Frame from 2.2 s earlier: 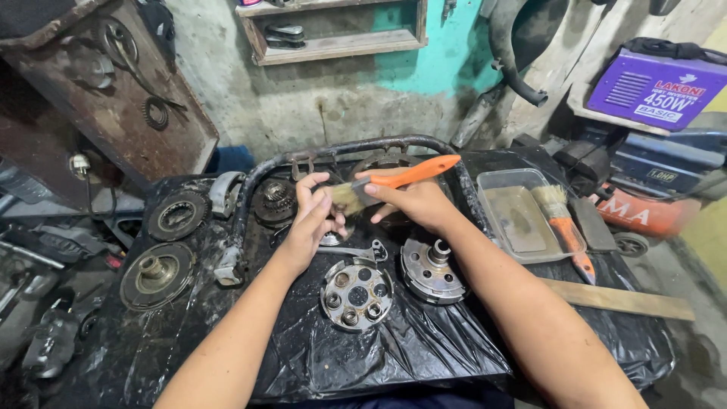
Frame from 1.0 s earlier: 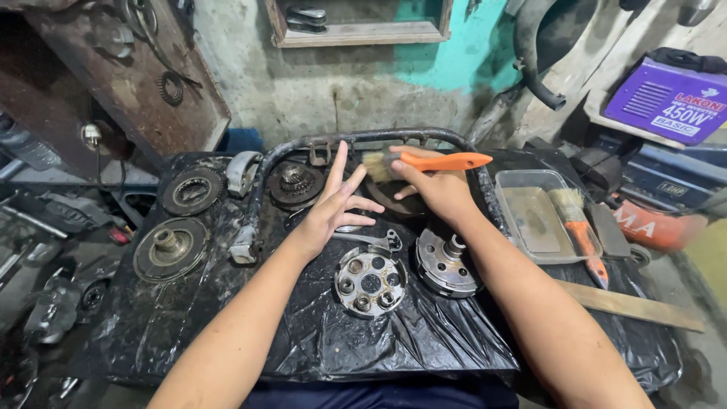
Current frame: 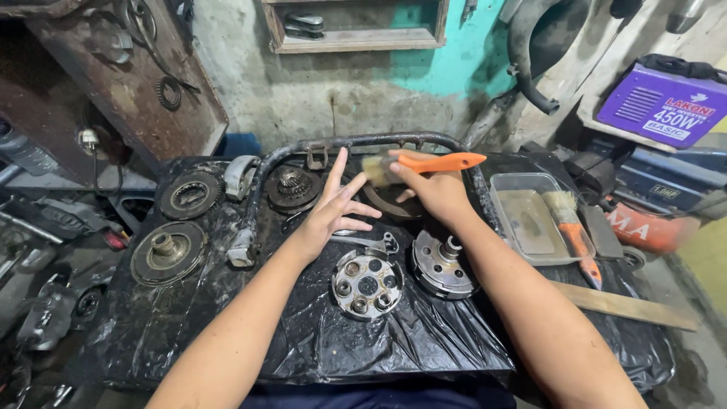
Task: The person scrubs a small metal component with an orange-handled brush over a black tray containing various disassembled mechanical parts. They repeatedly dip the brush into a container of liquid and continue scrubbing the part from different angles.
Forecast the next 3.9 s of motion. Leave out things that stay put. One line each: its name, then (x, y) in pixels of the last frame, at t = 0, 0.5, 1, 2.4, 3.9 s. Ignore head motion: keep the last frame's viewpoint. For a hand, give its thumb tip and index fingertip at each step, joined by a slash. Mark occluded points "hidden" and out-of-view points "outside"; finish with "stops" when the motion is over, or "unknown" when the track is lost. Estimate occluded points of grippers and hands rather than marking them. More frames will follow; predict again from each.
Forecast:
orange-handled paintbrush: (425, 165) (433, 160) (431, 162) (426, 163) (408, 180)
right hand: (390, 166)/(391, 151) (402, 156)/(405, 144) (400, 159)/(400, 144) (392, 166)/(392, 151) (382, 189)/(375, 173)

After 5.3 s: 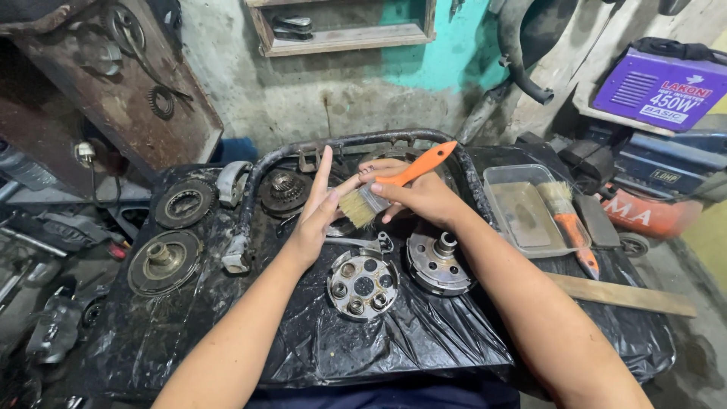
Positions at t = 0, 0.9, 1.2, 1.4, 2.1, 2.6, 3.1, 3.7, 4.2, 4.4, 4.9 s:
orange-handled paintbrush: (399, 181) (396, 183) (407, 171) (427, 156) (438, 154) (480, 148) (474, 149) (468, 149) (469, 150) (469, 150) (459, 148)
small metal coil spring: (366, 174) (343, 188) (336, 192) hidden hidden hidden hidden hidden hidden hidden hidden
left hand: (336, 194)/(327, 149) (322, 183)/(337, 155) (318, 180)/(329, 161) (339, 191)/(341, 171) (343, 210)/(341, 202) (339, 210)/(341, 200) (333, 206)/(335, 190) (335, 207)/(334, 191) (354, 276)/(351, 263) (351, 285)/(361, 267) (367, 219)/(363, 211)
right hand: (370, 191)/(363, 177) (365, 193)/(358, 181) (374, 173)/(368, 162) (398, 149)/(397, 138) (411, 146)/(411, 138) (475, 126)/(460, 123) (467, 125)/(450, 127) (458, 127)/(439, 132) (457, 129)/(438, 133) (456, 129)/(438, 134) (442, 129)/(427, 132)

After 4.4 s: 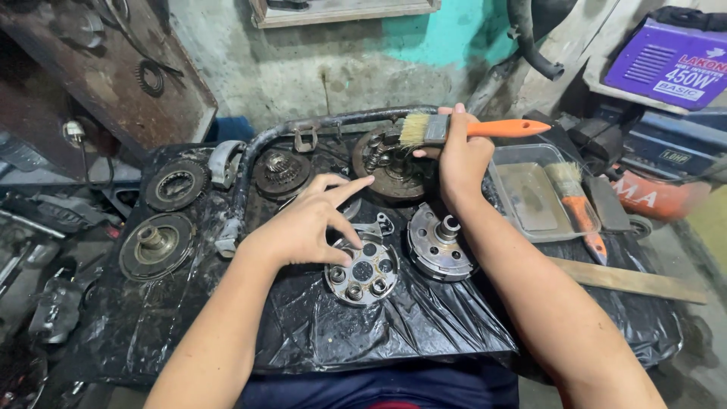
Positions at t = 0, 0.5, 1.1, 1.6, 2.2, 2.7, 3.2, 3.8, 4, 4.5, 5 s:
orange-handled paintbrush: (475, 130) (464, 127) (386, 166) (363, 188) (382, 192) (384, 186) (389, 177) (378, 185) (383, 183) (378, 184) (383, 183)
small metal coil spring: (348, 252) hidden hidden hidden hidden hidden (330, 176) hidden hidden hidden (325, 167)
left hand: (349, 271)/(360, 252) (366, 202)/(362, 194) (347, 185)/(345, 166) (326, 171)/(328, 157) (327, 175)/(330, 162) (325, 174)/(324, 146) (329, 179)/(327, 149) (331, 186)/(329, 149) (332, 187)/(330, 151) (327, 178)/(324, 147) (328, 171)/(325, 147)
right hand: (462, 106)/(442, 112) (447, 106)/(431, 110) (352, 165)/(348, 144) (338, 182)/(334, 161) (349, 181)/(342, 164) (347, 176)/(341, 176) (351, 168)/(347, 165) (346, 177)/(340, 161) (348, 174)/(342, 170) (344, 176)/(336, 171) (350, 176)/(350, 178)

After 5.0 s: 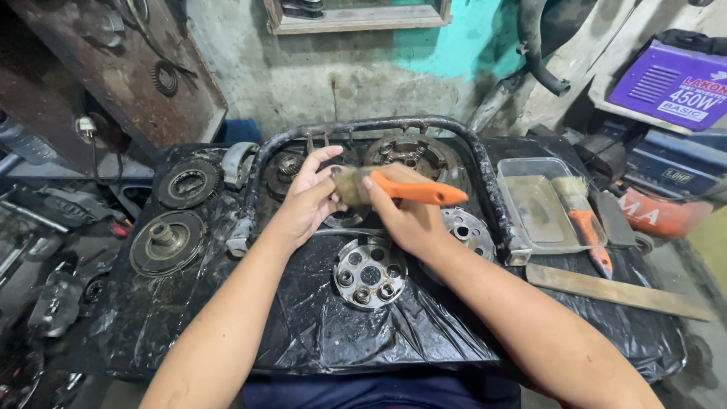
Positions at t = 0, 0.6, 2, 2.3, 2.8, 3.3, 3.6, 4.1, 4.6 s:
orange-handled paintbrush: (398, 190) (399, 191) (405, 185) (403, 190) (411, 189) (410, 191) (408, 193) (412, 192) (418, 194)
left hand: (341, 176)/(339, 152) (338, 179)/(348, 166) (342, 175)/(347, 164) (344, 176)/(345, 161) (344, 174)/(349, 159) (346, 176)/(351, 162) (344, 175)/(349, 160) (348, 179)/(353, 163) (353, 181)/(358, 166)
right hand: (365, 182)/(364, 183) (365, 177)/(365, 179) (372, 171)/(371, 173) (368, 177)/(368, 183) (378, 180)/(375, 184) (378, 177)/(376, 185) (376, 185)/(378, 196) (381, 176)/(378, 186) (385, 174)/(376, 175)

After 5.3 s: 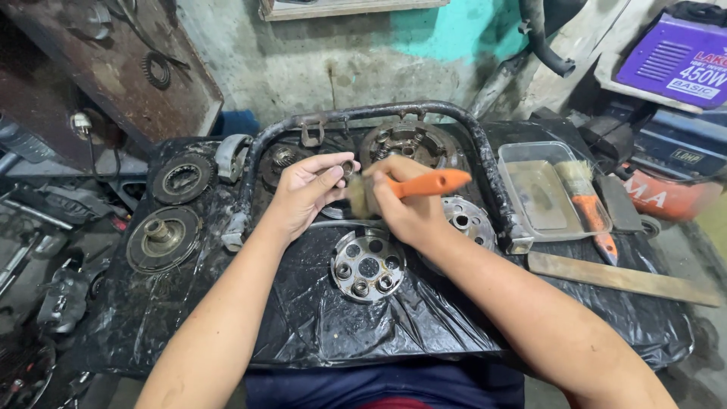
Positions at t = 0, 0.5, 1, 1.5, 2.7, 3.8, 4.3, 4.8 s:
right hand: (374, 179)/(363, 181) (392, 159)/(373, 154) (382, 172)/(369, 173) (386, 165)/(372, 161) (386, 163)/(373, 158) (392, 158)/(378, 156) (392, 159)/(375, 155) (384, 164)/(370, 175)

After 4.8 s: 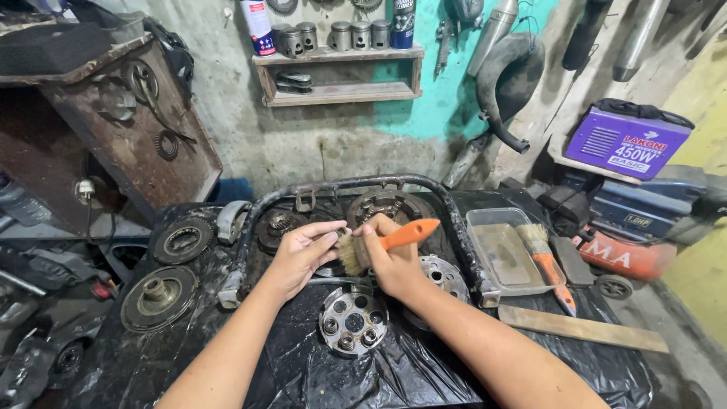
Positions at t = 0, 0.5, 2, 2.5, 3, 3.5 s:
orange-handled paintbrush: (389, 241) (392, 241) (383, 243) (408, 224) (517, 187) (521, 207)
right hand: (368, 227)/(356, 236) (368, 223)/(356, 226) (356, 230)/(346, 235) (383, 206)/(366, 213) (483, 194)/(496, 211) (498, 240)/(514, 218)

